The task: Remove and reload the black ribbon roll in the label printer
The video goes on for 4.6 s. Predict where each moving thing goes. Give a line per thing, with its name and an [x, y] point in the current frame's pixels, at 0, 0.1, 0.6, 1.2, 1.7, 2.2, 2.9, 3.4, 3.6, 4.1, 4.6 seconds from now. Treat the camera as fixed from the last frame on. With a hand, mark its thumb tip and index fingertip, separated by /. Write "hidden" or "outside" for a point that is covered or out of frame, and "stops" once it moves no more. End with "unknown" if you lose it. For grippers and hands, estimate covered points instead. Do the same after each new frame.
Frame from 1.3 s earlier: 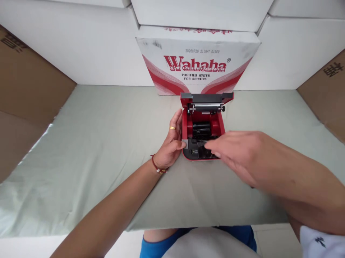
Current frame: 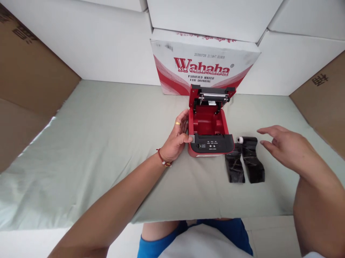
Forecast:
black ribbon roll: [249, 144] [249, 144] [239, 138] [242, 137] [213, 123] [206, 124] [249, 149] stops
left hand: [193, 140]/[189, 110] [193, 140]/[189, 111] [193, 139]/[190, 110] [192, 139]/[190, 111] [193, 139]/[190, 112] [191, 137]/[188, 112] [204, 156]/[219, 155] [204, 154]/[213, 155] [203, 155]/[218, 156] [192, 140]/[180, 106] [192, 139]/[183, 106]
right hand: [255, 140]/[249, 135] [255, 141]/[247, 136] [244, 135]/[235, 131] [241, 139]/[234, 130] [211, 123]/[203, 116] [206, 123]/[199, 117] [229, 115]/[210, 110] [227, 134]/[223, 141] [227, 139]/[221, 146] [228, 152]/[210, 152] [229, 157]/[208, 154]

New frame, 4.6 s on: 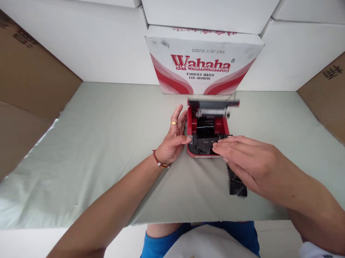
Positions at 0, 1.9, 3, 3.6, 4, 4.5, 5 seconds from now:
black ribbon roll: [237, 181] [261, 136] [209, 143] stops
left hand: [192, 140]/[183, 105] [192, 139]/[189, 110] [208, 160]/[223, 150] [207, 161]/[221, 154] [207, 162]/[228, 153] [190, 138]/[185, 101] [191, 138]/[186, 105]
right hand: [229, 158]/[207, 156] [257, 144]/[250, 130] [231, 81]/[226, 67] [232, 138]/[220, 140] [226, 135]/[215, 128] [222, 164]/[213, 153] [219, 161]/[213, 153]

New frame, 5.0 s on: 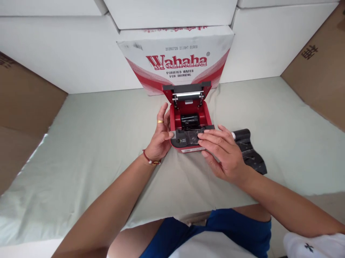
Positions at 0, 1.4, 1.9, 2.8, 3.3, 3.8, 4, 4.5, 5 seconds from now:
red and black label printer: [191, 125] [189, 123] [185, 137] [182, 141] stops
black ribbon roll: [242, 137] [242, 137] [242, 137] [251, 136] [226, 141] [191, 134] [188, 133] [182, 135] [178, 161]
black ribbon roll: [190, 121] [221, 143] [220, 170] stops
left hand: [174, 133]/[167, 103] [173, 136]/[168, 106] [170, 136]/[169, 116] [167, 140]/[164, 139] [168, 141]/[164, 140] [154, 160]/[154, 152] [177, 183]/[181, 171] [182, 181]/[192, 178] [185, 181]/[196, 173]
right hand: [203, 151]/[196, 145] [217, 140]/[219, 137] [205, 151]/[205, 137] [244, 141]/[238, 135] [223, 146]/[217, 139] [190, 137]/[185, 131] [188, 133]/[186, 128] [186, 134]/[179, 129] [190, 107]/[183, 100]

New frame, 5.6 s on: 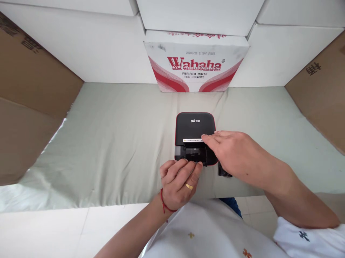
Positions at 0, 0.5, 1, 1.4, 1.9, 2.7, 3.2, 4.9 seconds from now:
black ribbon roll: [194, 152] [194, 152] [194, 152] [194, 152] [193, 135] [255, 134] [242, 137] [242, 137]
black ribbon roll: [224, 170] [224, 170] [224, 170] [224, 170] [224, 170] [224, 170] [225, 146] [195, 154]
left hand: [193, 167]/[206, 163] [177, 163]/[176, 150] [178, 150]/[171, 116] [180, 150]/[173, 119] [180, 150]/[177, 122] [179, 150]/[179, 124] [179, 146]/[179, 124] [193, 169]/[205, 169]
right hand: [222, 150]/[208, 151] [217, 146]/[202, 145] [218, 169]/[203, 160] [202, 165]/[195, 162] [200, 132]/[197, 135] [261, 139]/[256, 133] [227, 146]/[222, 142] [216, 146]/[203, 143]

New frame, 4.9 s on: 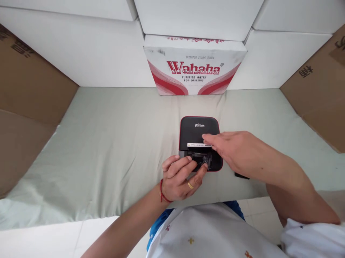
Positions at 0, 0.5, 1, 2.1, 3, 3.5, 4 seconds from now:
black ribbon roll: [241, 175] [241, 175] [241, 175] hidden [253, 139] [244, 143] [203, 138]
black ribbon roll: [201, 159] [201, 159] [201, 159] [214, 146] [228, 153] stops
left hand: [196, 173]/[209, 172] [193, 177]/[199, 165] [182, 154]/[169, 120] [182, 154]/[179, 126] stops
right hand: [220, 149]/[206, 146] [213, 146]/[207, 151] [218, 177]/[204, 172] [218, 151]/[208, 142] [250, 141]/[245, 135] [239, 148]/[232, 138] [205, 142]/[196, 134]

